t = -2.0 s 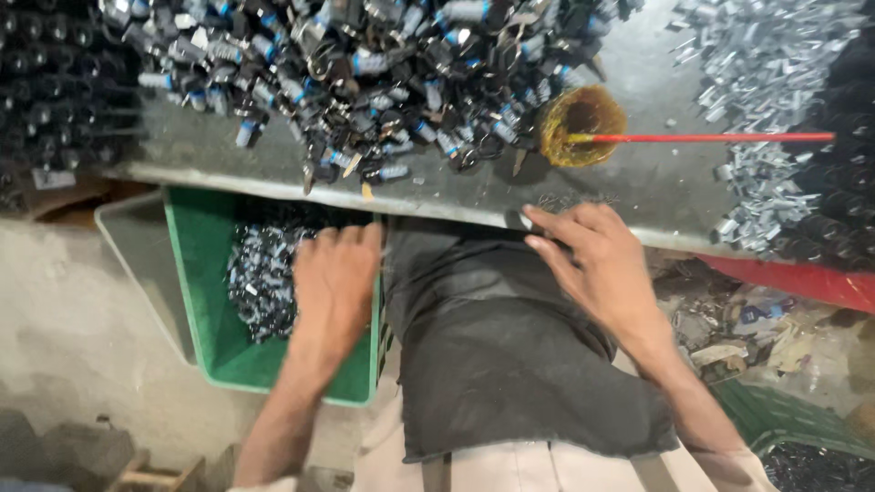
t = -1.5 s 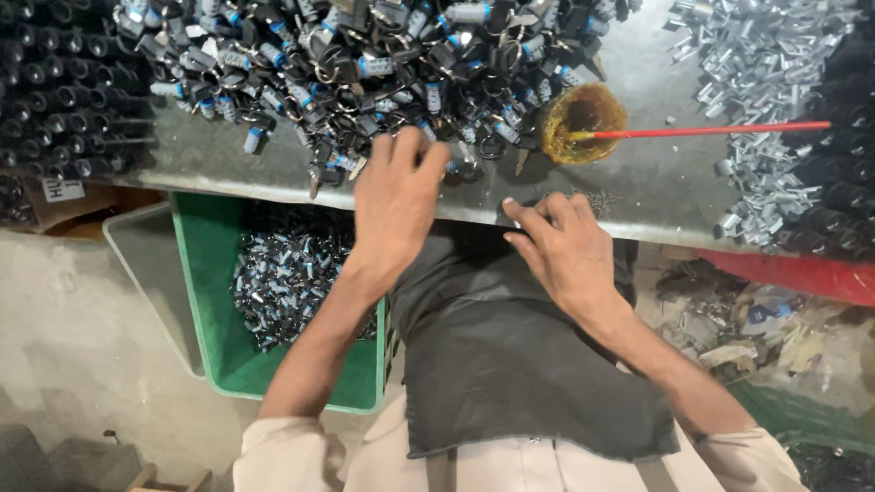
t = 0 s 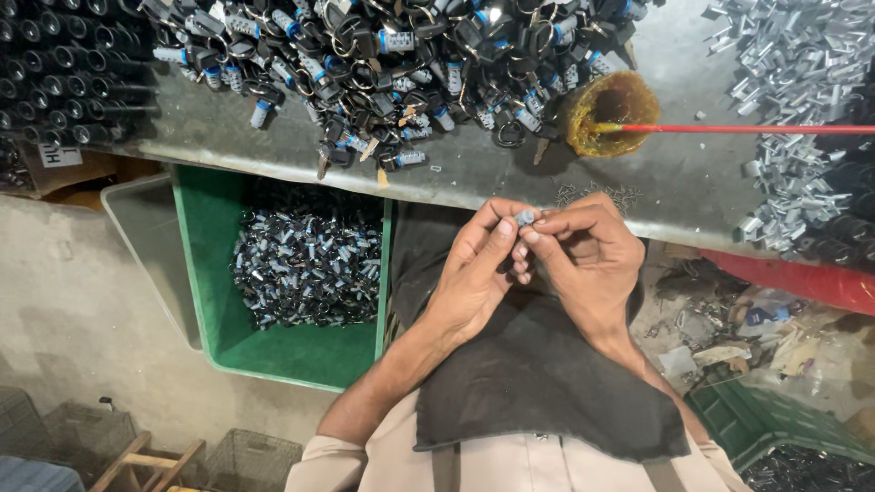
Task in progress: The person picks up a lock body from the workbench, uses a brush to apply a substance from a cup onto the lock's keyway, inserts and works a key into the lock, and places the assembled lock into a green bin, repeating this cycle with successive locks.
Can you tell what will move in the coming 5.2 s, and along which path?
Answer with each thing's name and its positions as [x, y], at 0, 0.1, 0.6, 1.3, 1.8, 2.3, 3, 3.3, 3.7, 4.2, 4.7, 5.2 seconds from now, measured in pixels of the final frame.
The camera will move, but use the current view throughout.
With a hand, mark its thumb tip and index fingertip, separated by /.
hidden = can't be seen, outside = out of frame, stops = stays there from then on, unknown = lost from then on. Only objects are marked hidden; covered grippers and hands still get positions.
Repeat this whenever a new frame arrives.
red-handled brush: [734, 128] [734, 128] [735, 143] [756, 118] stops
lock cylinder with keys: [525, 220] [527, 223] [551, 178] [458, 246] hidden hidden hidden hidden hidden hidden hidden hidden
lock cylinder with keys: hidden hidden hidden hidden hidden [492, 207] [518, 232] [521, 196] [509, 194] [503, 200] [517, 189] [523, 205]
left hand: [509, 225]/[527, 223] [509, 225]/[533, 223] [531, 180]/[544, 171] [458, 248]/[486, 226] [423, 166]/[417, 146] [474, 206]/[506, 213] [532, 240]/[525, 240] [527, 197]/[515, 194] [526, 202]/[519, 208] [531, 206]/[527, 214] [533, 192]/[516, 186] [516, 211]/[526, 195]
right hand: [533, 236]/[547, 227] [527, 239]/[549, 221] [710, 149]/[721, 141] [616, 212]/[619, 188] [538, 235]/[536, 191] [548, 244]/[559, 232] [546, 253]/[547, 238] [545, 220]/[548, 207] [544, 215]/[543, 203] [542, 219]/[548, 205] [567, 201]/[572, 205] [539, 217]/[551, 209]

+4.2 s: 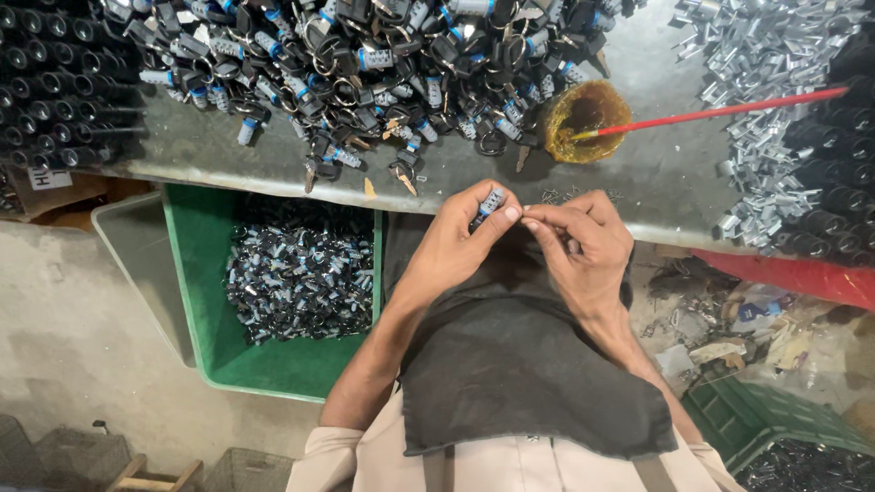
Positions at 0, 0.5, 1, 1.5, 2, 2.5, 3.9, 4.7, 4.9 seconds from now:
red-handled brush: [708, 113] [708, 113] [708, 113] [708, 113] [713, 113] [716, 176] [687, 165] [687, 165] [679, 158]
lock cylinder with keys: [489, 205] [503, 193] [509, 208] [520, 212] [530, 184] [541, 165] hidden hidden hidden
lock cylinder with keys: hidden hidden hidden hidden hidden hidden [518, 222] [527, 239] [535, 188]
left hand: [517, 209]/[514, 217] [519, 196]/[502, 190] [502, 215]/[512, 199] [511, 222]/[520, 208] [510, 195]/[518, 183] [515, 175]/[527, 171] [502, 230]/[518, 211] [510, 244]/[531, 229] [520, 196]/[528, 186]
right hand: [529, 221]/[534, 208] [552, 203]/[557, 206] [525, 220]/[536, 211] [535, 228]/[544, 220] [676, 122]/[708, 95] [726, 174]/[722, 174] [540, 234]/[551, 228] [568, 236]/[592, 186] [668, 168]/[699, 145]

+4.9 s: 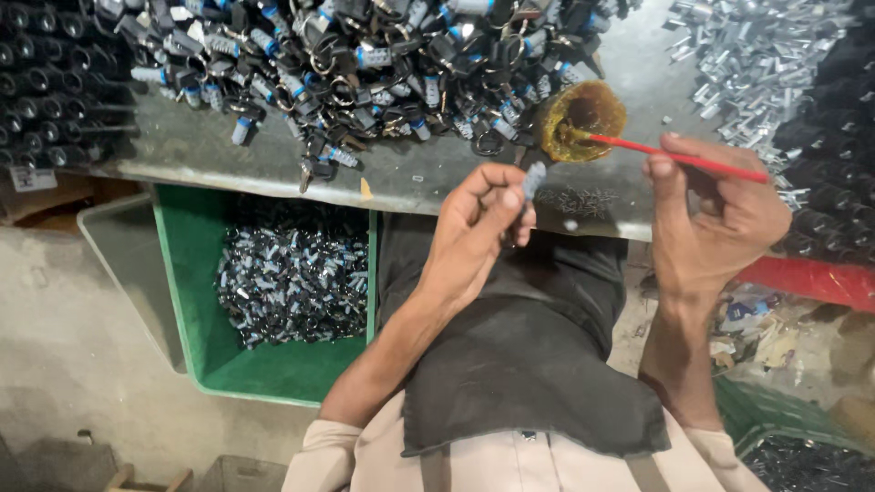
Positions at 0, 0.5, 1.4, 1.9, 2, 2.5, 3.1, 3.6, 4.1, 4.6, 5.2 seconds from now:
red-handled brush: [670, 156] [707, 173] [693, 122] [693, 122] [693, 122] [693, 122] [693, 122] [693, 122] [693, 122] [693, 122] [669, 128]
lock cylinder with keys: hidden hidden [406, 156] [421, 156] [421, 156] [421, 156] [437, 178] [477, 238] [496, 220] [508, 225] [528, 184]
left hand: [514, 193]/[522, 184] [513, 175]/[529, 171] [406, 179]/[381, 151] [447, 203]/[436, 177] [484, 225]/[481, 210] [506, 206]/[494, 212] [436, 186]/[445, 164] [471, 216]/[478, 250] [488, 226]/[501, 211] [495, 236]/[511, 216] [511, 187]/[523, 179]
right hand: [658, 166]/[689, 143] [718, 171]/[722, 161] [510, 235]/[513, 186] [509, 228]/[508, 202] [508, 233]/[509, 217] [513, 224]/[521, 212] [544, 217]/[553, 213] [516, 233]/[527, 223] [515, 238]/[526, 226] [520, 240]/[531, 230] [665, 141]/[685, 127]

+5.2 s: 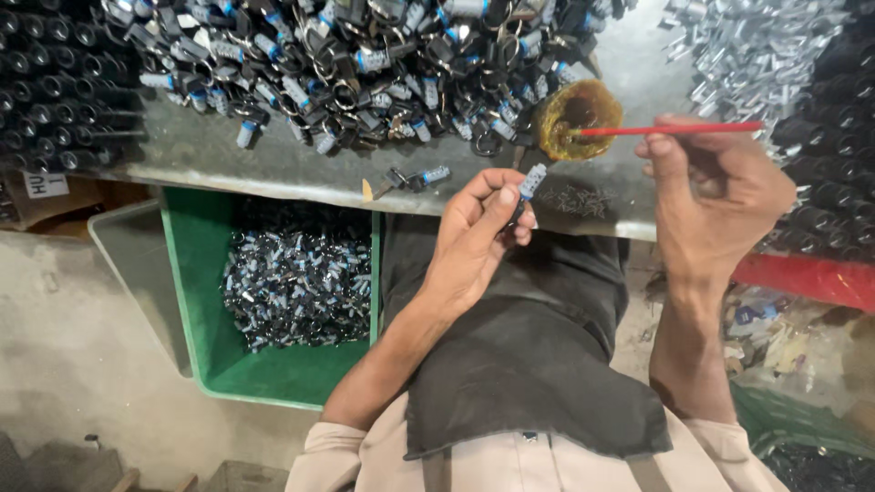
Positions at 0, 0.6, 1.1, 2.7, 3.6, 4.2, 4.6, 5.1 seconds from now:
red-handled brush: [666, 130] [707, 182] [716, 179] hidden [683, 99] [691, 104] [714, 167] [687, 160]
lock cylinder with keys: [428, 178] [428, 178] [428, 178] hidden [499, 225] [529, 169] [537, 169] [505, 216]
left hand: [511, 190]/[523, 183] [505, 176]/[522, 170] [491, 193]/[509, 180] [509, 173]/[515, 155] [492, 237]/[514, 225] [519, 180]/[532, 170] [521, 177]/[542, 171] [507, 211]/[527, 204]
right hand: [663, 143]/[682, 129] [718, 181]/[730, 181] [720, 177]/[735, 174] [516, 147]/[519, 141] [525, 244]/[534, 234] [679, 117]/[683, 115] [719, 167]/[719, 166] [678, 169]/[671, 167]

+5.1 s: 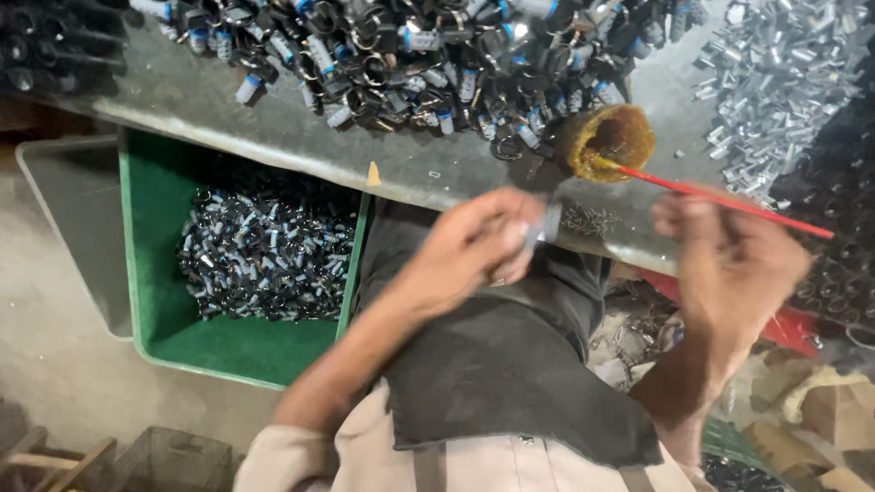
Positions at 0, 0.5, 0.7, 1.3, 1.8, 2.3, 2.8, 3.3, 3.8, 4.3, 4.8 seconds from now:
red-handled brush: [716, 200] [723, 143] [723, 143] [723, 143] [723, 143] [723, 143] [723, 147] [724, 216] [714, 144] stops
lock cylinder with keys: hidden hidden hidden [450, 169] [510, 229] [520, 235] [540, 188] [556, 189] hidden hidden hidden
lock cylinder with keys: hidden hidden hidden hidden hidden hidden hidden hidden hidden [474, 164] [447, 207]
left hand: [527, 219]/[545, 215] [474, 137]/[482, 118] [450, 180]/[456, 161] [456, 182]/[444, 164] [496, 233]/[513, 217] [508, 245]/[523, 230] [520, 194]/[533, 187] [531, 190]/[553, 187] [455, 185]/[474, 164] [477, 174]/[474, 149] [449, 180]/[456, 189]
right hand: [689, 202]/[681, 199] [524, 223]/[530, 192] [513, 241]/[524, 204] [546, 254]/[560, 261] [531, 242]/[544, 235] [529, 249]/[547, 246] [691, 161]/[699, 155] [711, 206]/[711, 202] [532, 222]/[537, 194] [513, 238]/[516, 222] [541, 244]/[552, 237]

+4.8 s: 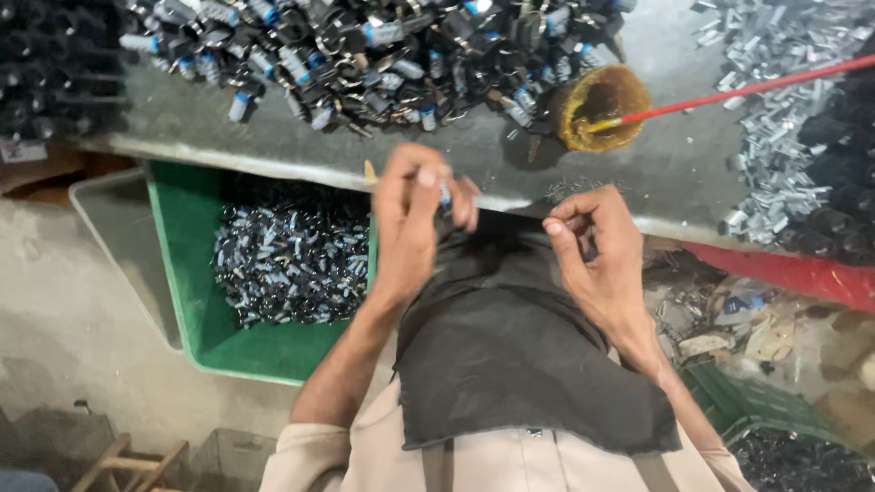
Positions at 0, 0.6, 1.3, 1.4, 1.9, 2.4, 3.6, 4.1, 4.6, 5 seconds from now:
red-handled brush: [731, 93] [731, 93] [732, 141] [729, 157] [726, 131] stops
lock cylinder with keys: [444, 198] [518, 217] [549, 156] [549, 151] [486, 222] hidden hidden hidden hidden hidden
lock cylinder with keys: hidden hidden hidden hidden hidden hidden [494, 215] [518, 186] [521, 202] [523, 210]
left hand: [442, 171]/[452, 179] [508, 230]/[523, 211] [526, 160]/[545, 152] [523, 161]/[541, 153] [467, 218]/[503, 177] [494, 141]/[516, 116] [524, 226]/[521, 219] [532, 190]/[513, 188] [513, 210]/[525, 197] [510, 214]/[529, 201]
right hand: [551, 224]/[562, 216] [534, 225]/[547, 218] [713, 137]/[716, 131] [738, 150]/[739, 143] [623, 196]/[626, 178] [538, 209]/[554, 173] [537, 231]/[548, 220] [543, 207]/[555, 200] [530, 215]/[544, 207] [534, 223]/[545, 215]

